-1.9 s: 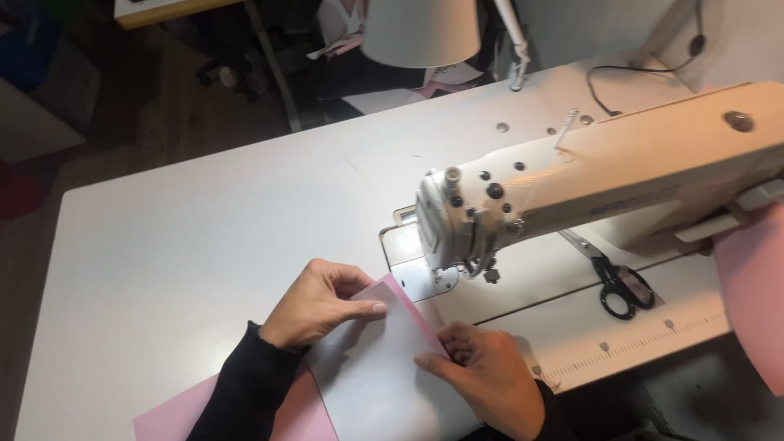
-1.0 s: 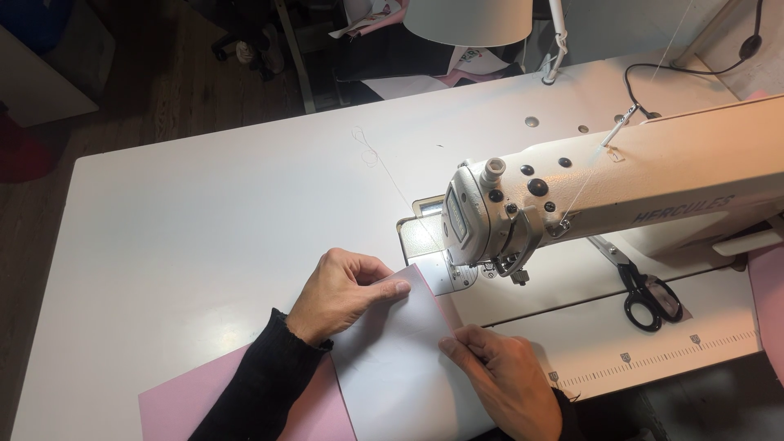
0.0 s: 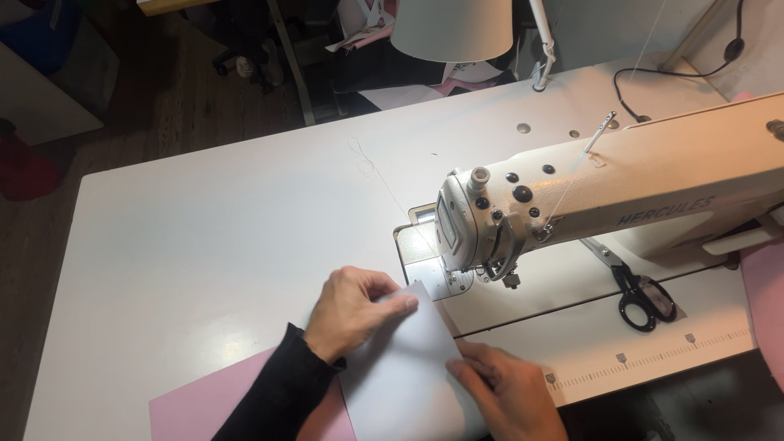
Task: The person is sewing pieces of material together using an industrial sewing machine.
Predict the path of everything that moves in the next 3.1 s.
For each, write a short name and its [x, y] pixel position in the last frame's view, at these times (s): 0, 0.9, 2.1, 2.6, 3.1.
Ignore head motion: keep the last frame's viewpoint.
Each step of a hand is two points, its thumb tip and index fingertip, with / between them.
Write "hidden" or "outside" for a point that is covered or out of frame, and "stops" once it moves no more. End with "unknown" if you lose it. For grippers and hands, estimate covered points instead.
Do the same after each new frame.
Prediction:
white and black fabric strip: [404, 377] [423, 358] [425, 352] [425, 376] [444, 401]
pink fabric panel: [202, 404] [247, 365] [246, 363] [247, 392] [262, 405]
left hand: [412, 299]/[404, 303] [446, 298]/[423, 295] [446, 290]/[423, 288] stops
right hand: [456, 368]/[457, 346] [471, 365]/[466, 329] [485, 367]/[495, 342] unknown

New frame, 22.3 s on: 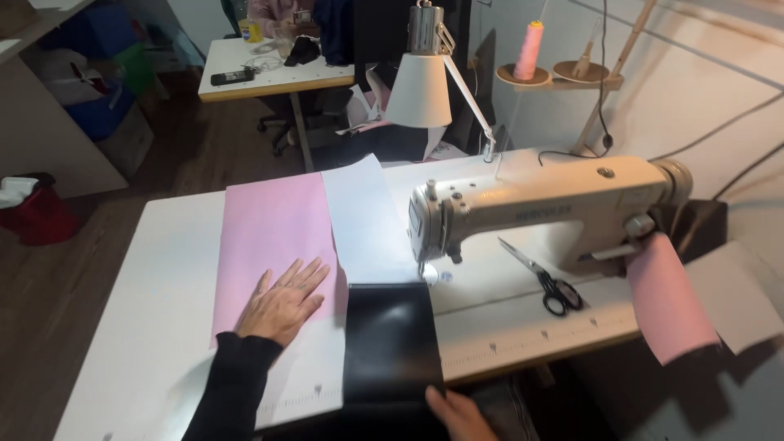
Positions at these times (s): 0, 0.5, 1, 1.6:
pink fabric panel: [276, 245] [279, 263] [275, 256] [290, 250]
left hand: [324, 300]/[326, 271] [329, 303]/[335, 280] [385, 307]/[396, 291] [380, 284]/[402, 285]
right hand: [432, 410]/[418, 415] [422, 397]/[401, 397] [361, 350]/[377, 372] [403, 373]/[400, 365]

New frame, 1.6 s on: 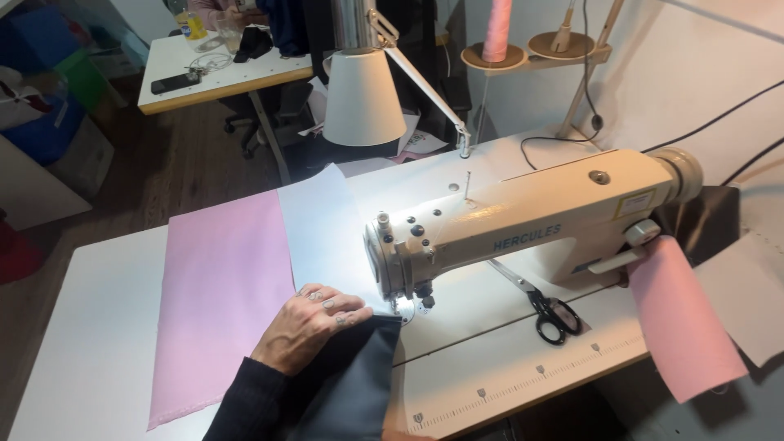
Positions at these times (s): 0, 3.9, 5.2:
left hand: [342, 314]/[367, 311] [319, 303]/[306, 287] [312, 317]/[312, 309]
right hand: [380, 415]/[378, 402] [433, 413]/[430, 394] [399, 364]/[391, 325]

